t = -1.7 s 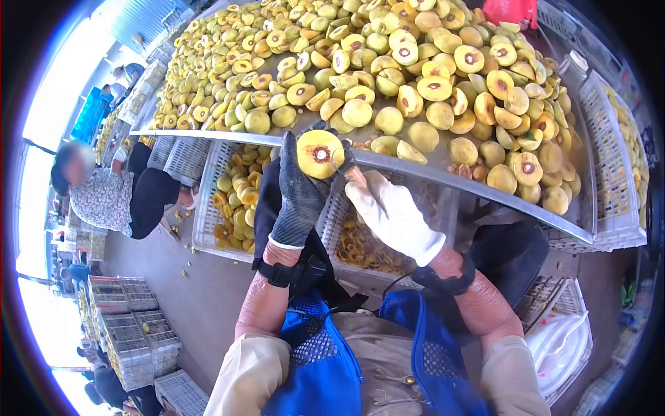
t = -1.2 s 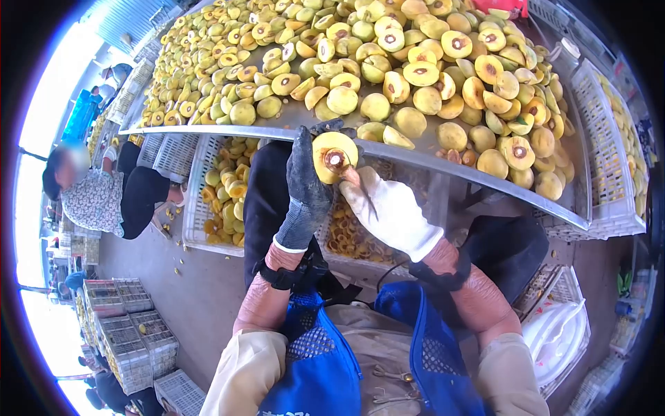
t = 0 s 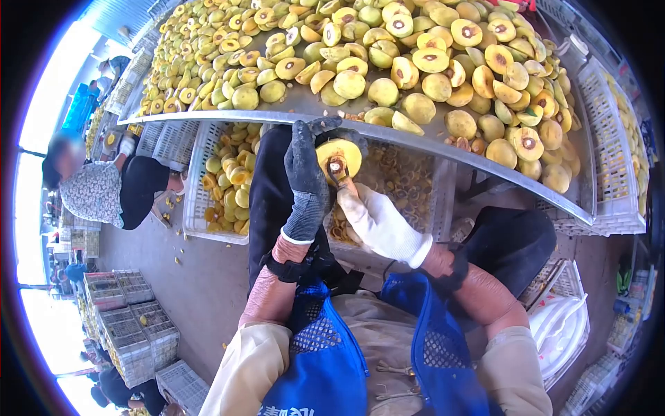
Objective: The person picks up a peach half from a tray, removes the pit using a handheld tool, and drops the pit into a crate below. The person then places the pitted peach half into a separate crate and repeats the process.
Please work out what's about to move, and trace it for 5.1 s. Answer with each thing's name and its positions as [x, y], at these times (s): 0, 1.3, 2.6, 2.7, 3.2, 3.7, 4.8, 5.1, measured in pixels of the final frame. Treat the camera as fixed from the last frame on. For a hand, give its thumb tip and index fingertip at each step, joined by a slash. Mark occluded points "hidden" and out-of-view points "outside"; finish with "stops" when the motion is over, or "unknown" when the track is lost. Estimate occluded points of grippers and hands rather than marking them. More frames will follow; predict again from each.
pitting tool with metal loop: [345, 182] [329, 199] [329, 205] [330, 205] [332, 204] [331, 204] [337, 179] [354, 166]
yellow peach half: [339, 160] [338, 175] [333, 182] [334, 181] [329, 173] [331, 176] hidden hidden
left hand: [319, 135]/[329, 122] [308, 149]/[304, 129] [332, 172]/[307, 126] [335, 169]/[311, 124] [279, 135]/[333, 129] [295, 157]/[336, 139] [280, 93]/[278, 88] [339, 73]/[314, 69]
right hand: [342, 195]/[340, 209] [342, 202]/[341, 246] [332, 214]/[332, 236] [335, 209]/[338, 244] [346, 195]/[352, 244] [340, 204]/[344, 246] [341, 188]/[341, 220] [360, 173]/[353, 208]

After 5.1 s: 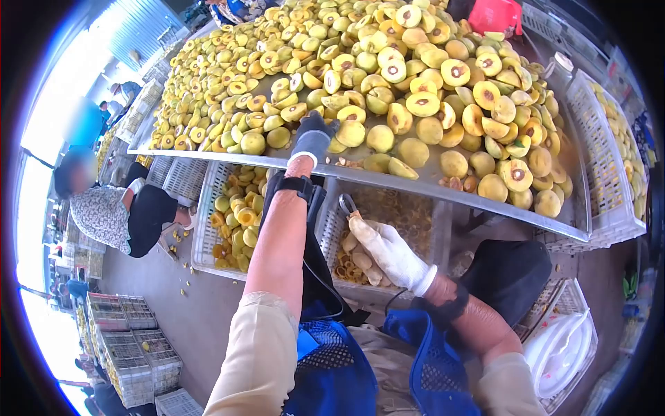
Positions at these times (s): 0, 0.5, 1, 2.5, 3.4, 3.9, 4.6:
pitting tool with metal loop: [352, 213] [355, 202] [366, 198] [349, 234] [342, 246] [347, 225] [369, 196]
yellow peach half: [321, 139] [319, 154] [351, 181] [341, 209] [345, 215] [274, 179] hidden
left hand: [339, 120]/[317, 116] [331, 173]/[311, 152] [361, 201]/[344, 166] [324, 190]/[320, 174] [308, 192]/[335, 180] [244, 175]/[256, 160] [355, 146]/[362, 122]
right hand: [358, 220]/[352, 250] [360, 213]/[353, 234] [365, 213]/[365, 224] [355, 241]/[354, 273] [358, 241]/[356, 285] [357, 225]/[351, 261] [378, 201]/[365, 234]

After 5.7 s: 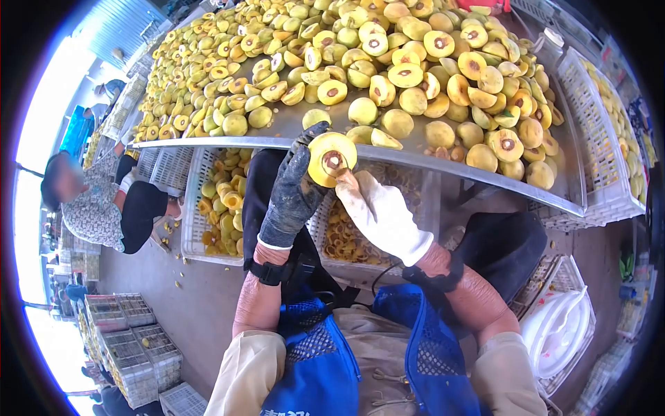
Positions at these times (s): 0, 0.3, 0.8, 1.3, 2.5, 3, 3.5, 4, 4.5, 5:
pitting tool with metal loop: [345, 176] [343, 176] [341, 182] [331, 196] [328, 204] [332, 187] [334, 181] [342, 170] [344, 178] [344, 189]
yellow peach half: [331, 159] [331, 163] [331, 164] [324, 176] [236, 163] hidden hidden hidden hidden hidden
yellow peach half: [316, 120] [316, 120] [316, 120] [316, 120] [316, 120] [316, 120] [307, 110] [317, 151] [332, 166] [336, 170]
peach pit: [332, 161] [333, 164] [334, 170] [324, 182] [320, 188] [327, 176] hidden hidden hidden hidden
left hand: [327, 165]/[322, 133] [329, 166]/[327, 138] [329, 171]/[325, 143] [299, 154]/[312, 138] [204, 154]/[217, 141] [310, 117]/[300, 106] [305, 112]/[307, 101] [321, 158]/[312, 133] [341, 164]/[340, 148] [336, 169]/[331, 148]
right hand: [342, 192]/[355, 195] [342, 192]/[354, 195] [337, 197]/[342, 200] [336, 203]/[335, 232] [341, 201]/[329, 235] [336, 191]/[331, 209] [332, 194]/[333, 205] [341, 187]/[344, 197] [339, 192]/[349, 194] [339, 204]/[340, 203]

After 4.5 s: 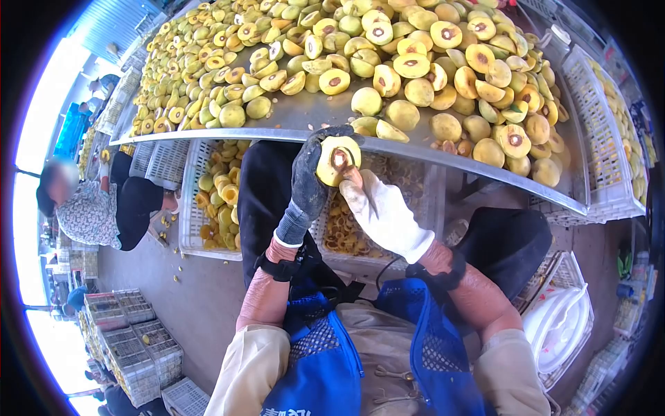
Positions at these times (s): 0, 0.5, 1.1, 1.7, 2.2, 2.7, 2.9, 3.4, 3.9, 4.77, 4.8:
pitting tool with metal loop: [350, 173] [350, 184] [343, 186] [337, 206] [328, 207] [328, 210] [328, 208] [322, 219] [336, 194] [376, 156] [378, 155]
yellow peach half: [338, 160] [342, 164] [329, 169] [334, 185] [333, 186] [331, 187] [331, 185] [328, 190] [280, 159] hidden hidden
left hand: [347, 158]/[346, 141] [342, 164]/[337, 141] [320, 153]/[319, 136] [305, 147]/[323, 145] [302, 151]/[319, 147] [319, 166]/[313, 138] [327, 173]/[317, 141] [323, 175]/[307, 135] [235, 153]/[260, 128] [380, 109]/[366, 86] [378, 107]/[364, 85]
right hand: [346, 188]/[355, 189] [346, 200]/[345, 198] [342, 195]/[337, 216] [335, 217]/[336, 240] [337, 212]/[339, 247] [337, 215]/[341, 249] [342, 207]/[343, 248] [335, 217]/[341, 257] [349, 192]/[340, 228] [385, 160]/[363, 194] [386, 160]/[364, 193]

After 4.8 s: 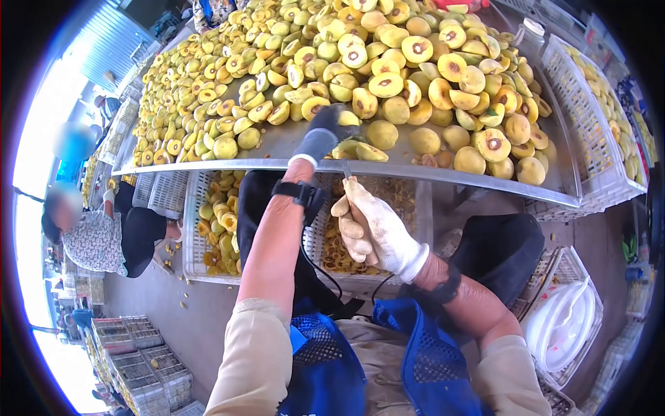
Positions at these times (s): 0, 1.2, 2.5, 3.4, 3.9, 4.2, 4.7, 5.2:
pitting tool with metal loop: [349, 178] [335, 188] [326, 216] [313, 236] [322, 216] [323, 219] [325, 209] [345, 190]
yellow peach half: [348, 121] [320, 178] [315, 199] [318, 215] [287, 185] [251, 179] hidden hidden
peach pit: hidden [322, 176] [317, 200] [317, 220] [321, 202] [323, 202] [323, 198] [346, 180]
left hand: [358, 129]/[344, 109] [333, 187]/[311, 142] [304, 180]/[296, 162] [323, 211]/[289, 167] [303, 175]/[283, 156] [224, 169]/[240, 155] [246, 139]/[233, 137] [262, 138]/[243, 129]
right hand: [357, 181]/[340, 214] [333, 207]/[340, 207] [324, 227]/[328, 246] [325, 237]/[331, 276] [332, 216]/[326, 252] [334, 215]/[318, 246] [327, 210]/[319, 235] [344, 189]/[335, 206]

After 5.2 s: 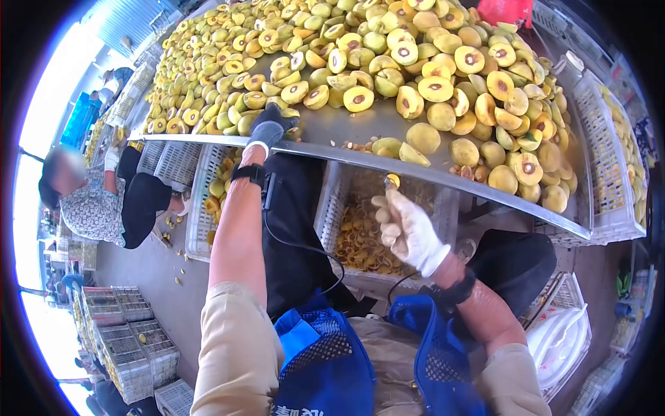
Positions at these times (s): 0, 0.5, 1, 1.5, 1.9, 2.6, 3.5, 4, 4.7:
pitting tool with metal loop: [390, 190] [379, 180] [384, 190] [382, 195] [381, 203] [377, 199] [373, 209] [370, 208] [367, 208]
yellow peach half: [290, 118] [341, 139] [368, 172] [378, 183] [376, 186] [370, 188] [367, 193] [363, 190] [359, 189]
left hand: [295, 120]/[273, 108] [333, 154]/[336, 127] [374, 192]/[351, 148] [393, 192]/[381, 155] [374, 181]/[372, 162] [368, 186]/[359, 163] [358, 184]/[359, 169] [347, 181]/[356, 168] [345, 182]/[336, 164]
right hand: [390, 190]/[375, 205] [385, 192]/[369, 201] [383, 203]/[378, 219] [383, 207]/[386, 213] [379, 214]/[379, 215] [377, 216]/[365, 230] [371, 221]/[379, 223] [368, 221]/[367, 226] [366, 222]/[363, 220]

